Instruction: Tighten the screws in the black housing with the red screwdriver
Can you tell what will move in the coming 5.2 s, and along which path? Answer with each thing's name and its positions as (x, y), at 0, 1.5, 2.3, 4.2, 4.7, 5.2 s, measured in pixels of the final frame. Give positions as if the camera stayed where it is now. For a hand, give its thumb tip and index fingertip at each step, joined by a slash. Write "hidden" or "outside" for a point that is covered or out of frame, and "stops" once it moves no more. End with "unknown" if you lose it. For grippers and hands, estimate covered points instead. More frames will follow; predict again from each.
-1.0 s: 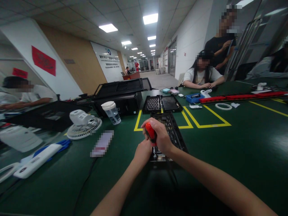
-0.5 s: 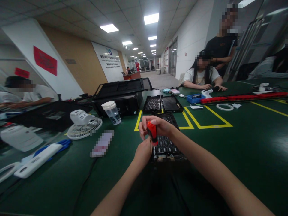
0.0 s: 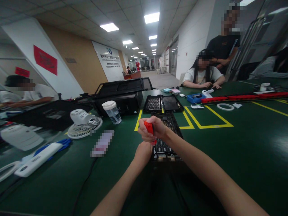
right hand: (148, 122)/(147, 128) (146, 122)/(144, 132) (148, 122)/(146, 130) (146, 126)/(146, 135) (147, 123)/(146, 132) (151, 122)/(147, 131)

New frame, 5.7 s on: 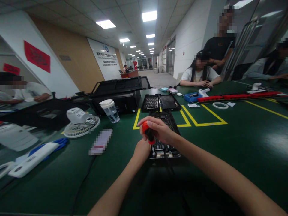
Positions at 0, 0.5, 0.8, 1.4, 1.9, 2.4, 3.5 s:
right hand: (148, 122)/(140, 126) (150, 120)/(146, 124) (146, 119)/(146, 126) (141, 124)/(144, 130) (142, 123)/(144, 129) (142, 124)/(144, 130) (146, 123)/(148, 129)

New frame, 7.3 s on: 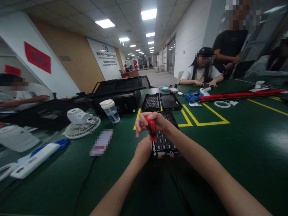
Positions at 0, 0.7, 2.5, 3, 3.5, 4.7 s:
right hand: (150, 117)/(148, 123) (149, 120)/(150, 127) (147, 121)/(146, 129) (146, 121)/(145, 128) (144, 121)/(142, 127) (153, 119)/(148, 121)

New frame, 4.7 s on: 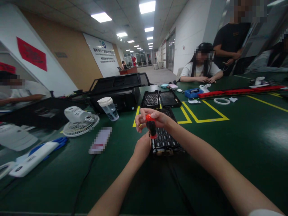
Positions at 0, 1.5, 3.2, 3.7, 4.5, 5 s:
red and black screwdriver: (152, 128) (152, 127) (149, 123) (152, 121) (151, 127) (151, 130)
right hand: (151, 116)/(146, 118) (149, 118)/(147, 127) (142, 121)/(142, 125) (146, 116)/(147, 121) (153, 113)/(147, 118) (150, 118)/(145, 121)

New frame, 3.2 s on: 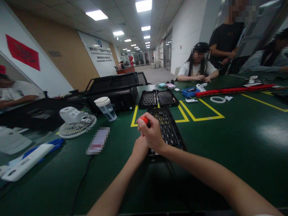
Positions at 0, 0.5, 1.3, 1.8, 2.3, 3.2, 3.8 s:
red and black screwdriver: (146, 122) (149, 120) (148, 126) (148, 129) (147, 125) (148, 128) (149, 129)
right hand: (139, 120)/(139, 124) (143, 116)/(144, 120) (151, 112)/(145, 117) (148, 117)/(143, 120) (146, 114)/(142, 120) (147, 119)/(142, 128) (148, 119)/(141, 125)

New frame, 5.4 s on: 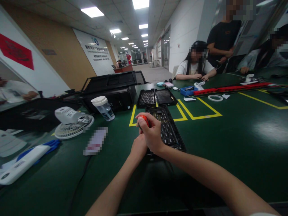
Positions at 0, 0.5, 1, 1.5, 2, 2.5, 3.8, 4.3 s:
red and black screwdriver: (144, 122) (145, 122) (141, 130) (144, 126) (143, 127) (143, 129) (144, 122) (146, 121)
right hand: (140, 118)/(136, 120) (141, 118)/(137, 117) (140, 117)/(132, 122) (144, 116)/(138, 121) (142, 118)/(136, 128) (141, 120)/(135, 127) (139, 120)/(136, 121) (139, 117)/(137, 116)

